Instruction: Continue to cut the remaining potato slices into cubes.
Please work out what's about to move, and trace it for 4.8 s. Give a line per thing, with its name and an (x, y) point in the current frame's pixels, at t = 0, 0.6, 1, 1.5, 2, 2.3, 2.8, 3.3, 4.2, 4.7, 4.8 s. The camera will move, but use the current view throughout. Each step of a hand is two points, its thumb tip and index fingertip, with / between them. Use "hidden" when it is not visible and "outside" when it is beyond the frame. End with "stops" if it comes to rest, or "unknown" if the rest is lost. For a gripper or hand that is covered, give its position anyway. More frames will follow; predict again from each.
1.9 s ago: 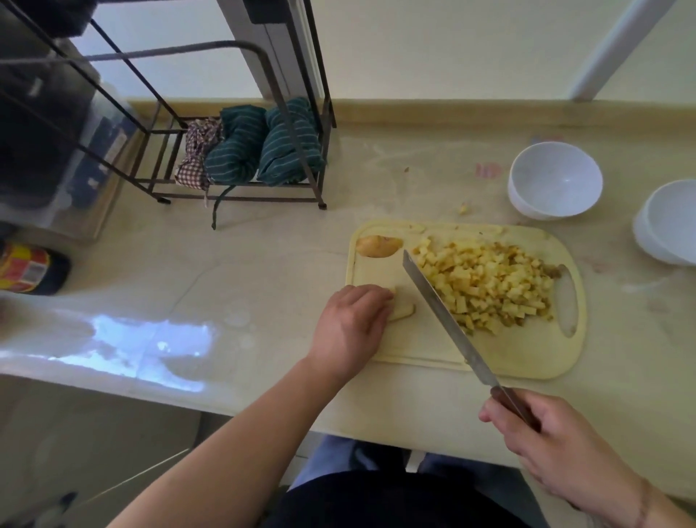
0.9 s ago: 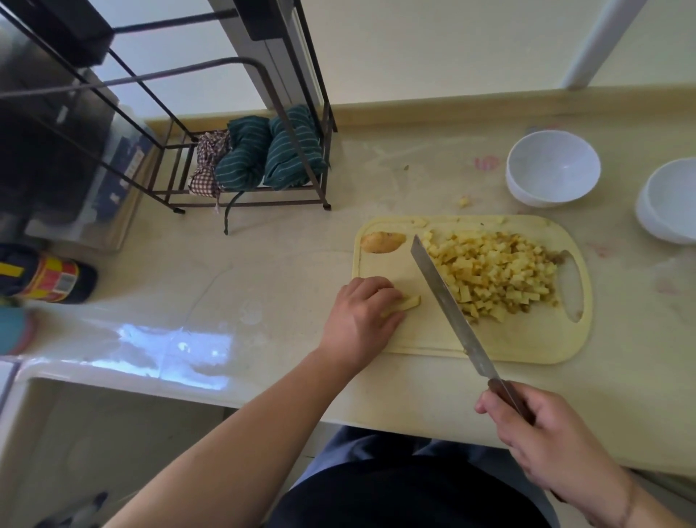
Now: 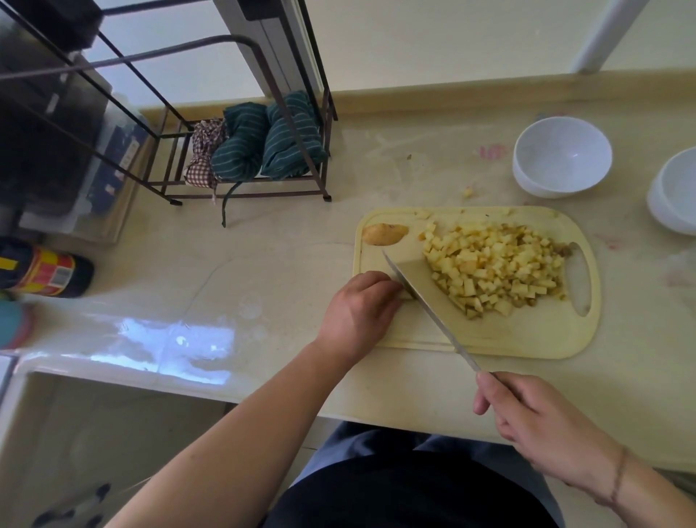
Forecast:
cleaver with wooden handle: (439, 323) (437, 328) (418, 304) (424, 316) (423, 321) (428, 308) (415, 326) (419, 308) (437, 309) (467, 294) (469, 293)
bunch of potato strips: (399, 294) (403, 291) (398, 288) (403, 277) (400, 280) (399, 287) (402, 278) (409, 275) (418, 266) hidden hidden
left hand: (395, 297)/(394, 285) (392, 294)/(394, 291) (392, 294)/(394, 293) (386, 296)/(388, 294) (386, 298)/(390, 293) (382, 300)/(384, 297) (379, 299)/(381, 297) (373, 302)/(375, 298) (356, 313)/(356, 314) (391, 224)/(382, 224) (395, 220)/(378, 232)
right hand: (483, 374)/(481, 411) (484, 382)/(502, 421) (453, 346)/(477, 395) (465, 371)/(492, 408) (461, 368)/(487, 413) (463, 352)/(491, 399) (460, 378)/(479, 420) (454, 357)/(480, 400) (473, 357)/(498, 400) (500, 349)/(512, 406) (505, 357)/(513, 407)

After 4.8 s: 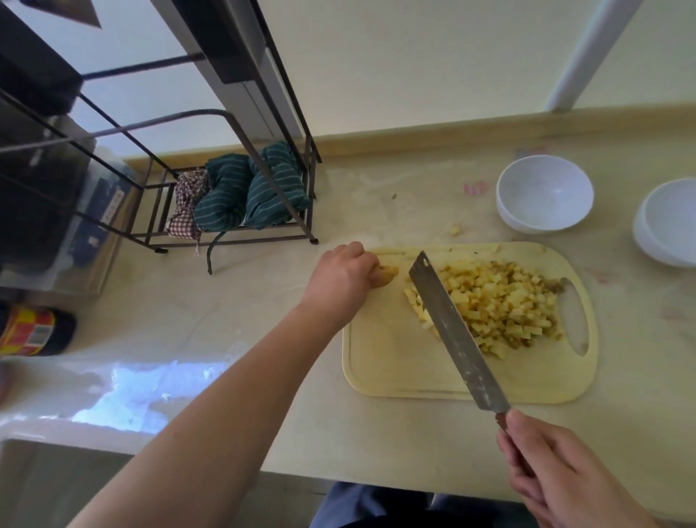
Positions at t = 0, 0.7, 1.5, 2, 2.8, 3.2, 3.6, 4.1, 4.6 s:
cleaver with wooden handle: (462, 344) (452, 356) (449, 383) (438, 382) (404, 372) (406, 372) (402, 384) (395, 374) (394, 371)
potato end piece with brown skin: (382, 274) (385, 266) (381, 269) (379, 288) stops
yellow potato slice: hidden hidden (370, 293) (346, 299) (373, 353) (382, 349) stops
left hand: (383, 264)/(367, 274) (363, 276)/(380, 248) (373, 267)/(392, 245) (347, 307)/(341, 277) (383, 351)/(363, 342) (373, 353)/(370, 343) (376, 355)/(377, 349) stops
right hand: (504, 420)/(517, 469) (491, 436)/(501, 486) (490, 458)/(499, 504) (478, 448)/(488, 500) (438, 431)/(454, 483) (447, 441)/(468, 487) (449, 458)/(463, 497) (429, 432)/(446, 486) (430, 436)/(452, 474)

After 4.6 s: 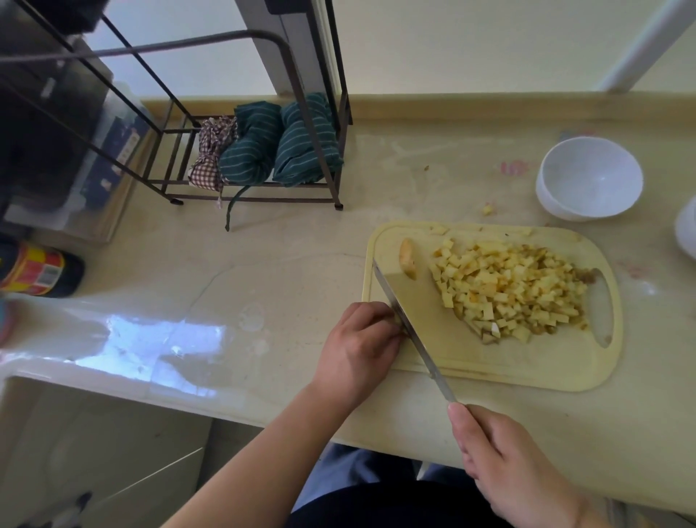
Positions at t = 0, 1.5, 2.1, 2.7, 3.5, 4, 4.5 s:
cleaver with wooden handle: (419, 344) (431, 350) (462, 334) (463, 357) (442, 351) (436, 339) (433, 358)
yellow potato slice: (401, 324) (378, 337) (401, 318) (390, 328) (403, 330) (403, 327) (407, 319)
left hand: (396, 330)/(396, 326) (383, 331)/(376, 327) (391, 338)/(394, 332) (391, 338)/(384, 321) (404, 341)/(394, 325) (407, 340)/(398, 319) (403, 333)/(403, 327)
right hand: (457, 409)/(467, 448) (468, 404)/(485, 458) (514, 404)/(510, 466) (505, 423)/(512, 473) (480, 406)/(494, 455) (472, 403)/(486, 447) (481, 431)/(473, 468)

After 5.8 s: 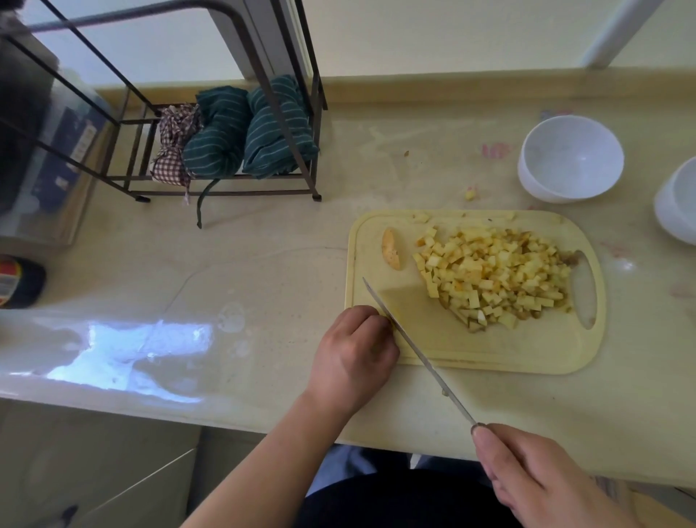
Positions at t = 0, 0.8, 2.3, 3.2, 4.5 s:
cleaver with wooden handle: (425, 360) (420, 334) (409, 347) (461, 325) (520, 359)
left hand: (381, 333)/(384, 327) (383, 326)/(385, 320) (373, 328)/(378, 325) (409, 315)/(408, 315) (460, 285)/(452, 278)
right hand: (483, 437)/(492, 460) (467, 392)/(491, 443) (457, 407)/(483, 443) (507, 385)/(532, 433) (577, 437)/(548, 367)

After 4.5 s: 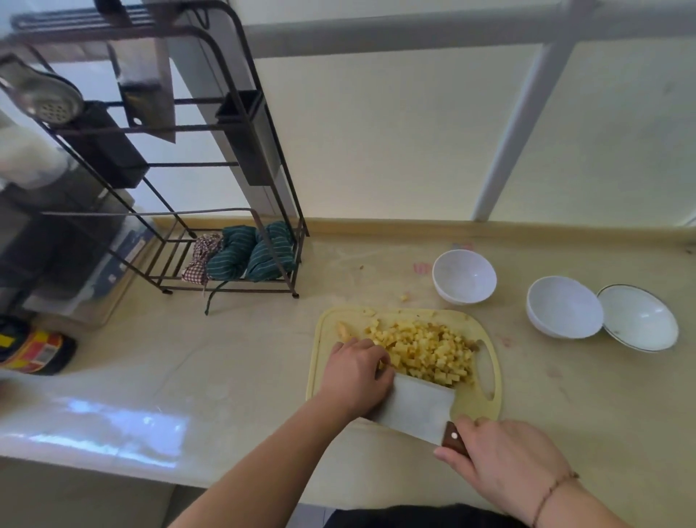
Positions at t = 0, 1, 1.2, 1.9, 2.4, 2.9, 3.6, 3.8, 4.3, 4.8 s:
cleaver with wooden handle: (415, 409) (374, 397) (361, 394) (370, 397) (369, 398) (361, 387) (376, 403) (375, 401) (371, 389) (376, 382)
potato end piece with brown skin: (345, 332) (330, 380) (336, 383) (353, 398) (356, 397) (357, 393) stops
left hand: (389, 361)/(387, 356) (336, 384)/(326, 363) (340, 382)/(333, 375) (348, 393)/(348, 385) (351, 391)/(348, 382) (347, 390)/(341, 379) (375, 363)/(361, 377) (376, 360)/(361, 373) (327, 363)/(327, 368) (353, 391)/(349, 386)
right hand: (435, 454)/(445, 422) (398, 440)/(420, 484) (388, 428)/(402, 464) (407, 430)/(425, 467) (404, 434)/(427, 469) (394, 418)/(416, 450) (394, 421)/(416, 458) (399, 425)/(423, 461) (406, 419)/(429, 457) (415, 414)/(433, 455)

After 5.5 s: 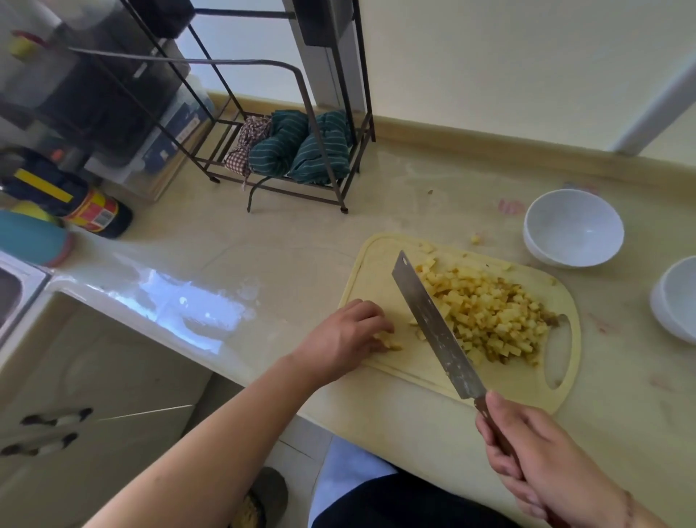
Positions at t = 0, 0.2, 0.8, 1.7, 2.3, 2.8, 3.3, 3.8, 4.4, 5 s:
cleaver with wooden handle: (442, 336) (441, 336) (449, 337) (446, 333) (445, 336) (421, 341) (412, 338) (410, 350) (415, 331) (407, 343)
potato end piece with brown skin: (387, 342) (389, 341) (388, 338) (389, 337) (393, 327) (373, 320) (386, 317) (383, 319) (377, 321) (383, 317)
left hand: (382, 339)/(385, 328) (383, 338)/(386, 323) (390, 317)/(391, 308) (381, 340)/(380, 327) (388, 318)/(388, 303) (370, 323)/(363, 316) (382, 315)/(378, 318) (374, 319)/(376, 318) (368, 325)/(371, 324) (376, 324)/(379, 321)
right hand: (484, 395)/(492, 448) (483, 396)/(493, 447) (494, 398)/(499, 448) (489, 391)/(497, 441) (490, 396)/(500, 447) (458, 392)/(472, 439) (450, 387)/(470, 428) (451, 400)/(472, 442) (450, 379)/(470, 422) (446, 390)/(473, 437)

